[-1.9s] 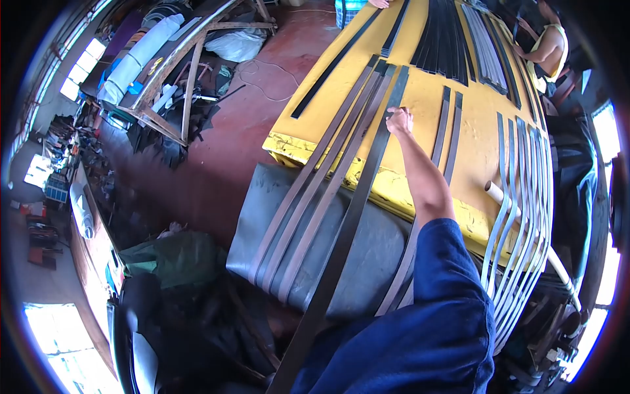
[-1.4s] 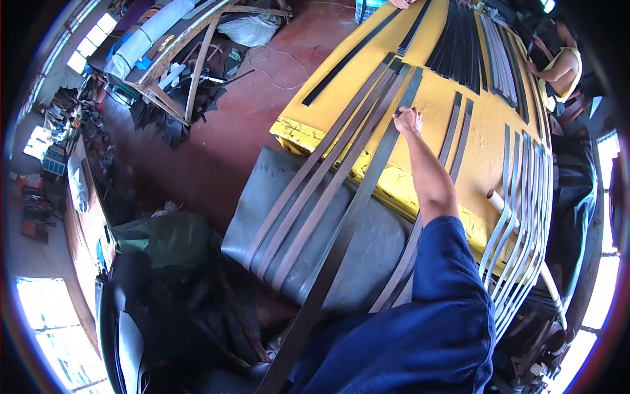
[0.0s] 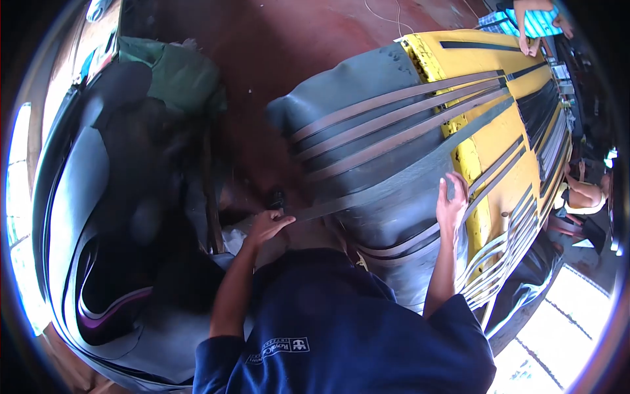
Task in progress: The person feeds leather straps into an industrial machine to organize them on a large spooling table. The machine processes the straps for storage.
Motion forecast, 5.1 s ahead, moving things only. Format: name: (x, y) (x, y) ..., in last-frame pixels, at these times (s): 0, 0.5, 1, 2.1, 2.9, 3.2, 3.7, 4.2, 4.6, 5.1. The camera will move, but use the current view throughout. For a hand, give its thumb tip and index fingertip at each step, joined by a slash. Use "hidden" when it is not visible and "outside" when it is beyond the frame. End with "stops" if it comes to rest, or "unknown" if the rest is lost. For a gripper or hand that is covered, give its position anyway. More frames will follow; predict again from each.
dark green leather strap: (413, 171) (428, 173) (417, 160) (439, 141) stops
dark green leather strap: hidden hidden hidden (444, 288) (494, 242) (518, 204) (500, 157) (482, 123) (477, 114) (494, 135)
left hand: (294, 220)/(279, 222) (306, 207)/(302, 197) (302, 204)/(294, 190) (435, 324)/(451, 311) (422, 345)/(430, 337) (402, 343)/(414, 335) outside/(318, 380) outside/(292, 371) (426, 336)/(425, 303) (466, 331)/(451, 291)
right hand: (444, 182)/(449, 176) (446, 255)/(451, 250) (439, 286)/(444, 284) (470, 324)/(469, 320) (558, 296)/(559, 286) (590, 277)/(591, 266) (607, 214)/(606, 202) (595, 150)/(590, 140) (580, 128)/(576, 121) (586, 155)/(583, 148)

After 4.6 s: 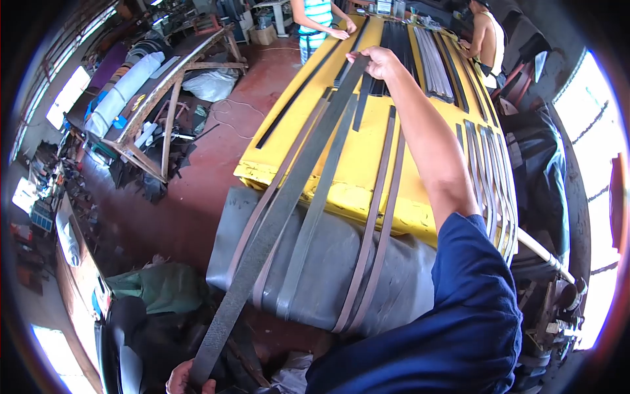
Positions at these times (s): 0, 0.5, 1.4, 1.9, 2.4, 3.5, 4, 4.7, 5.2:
dark green leather strap: (300, 175) (352, 166) (309, 151) (313, 197) (310, 206) (309, 159) (314, 192) (312, 207) (313, 208)
left hand: (210, 380)/(191, 362) (221, 375)/(200, 356) (233, 332)/(213, 320) (246, 358)/(229, 346) (225, 350)/(205, 336) (240, 317)/(223, 309) (243, 325)/(226, 318) (250, 339)/(233, 336) (262, 354)/(247, 352)
right hand: (362, 51)/(356, 52) (396, 52)/(389, 52) (356, 44)/(351, 39) (343, 124)/(343, 116) (340, 132)/(339, 127) (353, 71)/(349, 66) (349, 112)/(347, 107) (345, 126)/(355, 118) (348, 127)/(353, 119)

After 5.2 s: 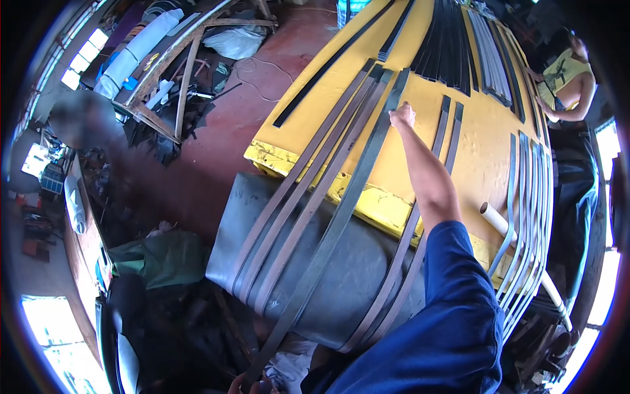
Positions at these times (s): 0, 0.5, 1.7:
dark green leather strap: (338, 225) (343, 212) (334, 221)
left hand: (258, 379)/(242, 372) (280, 348)/(271, 340) (292, 332)/(282, 328)
right hand: (392, 113)/(400, 105) (395, 141)/(405, 127) (447, 364)/(458, 361)

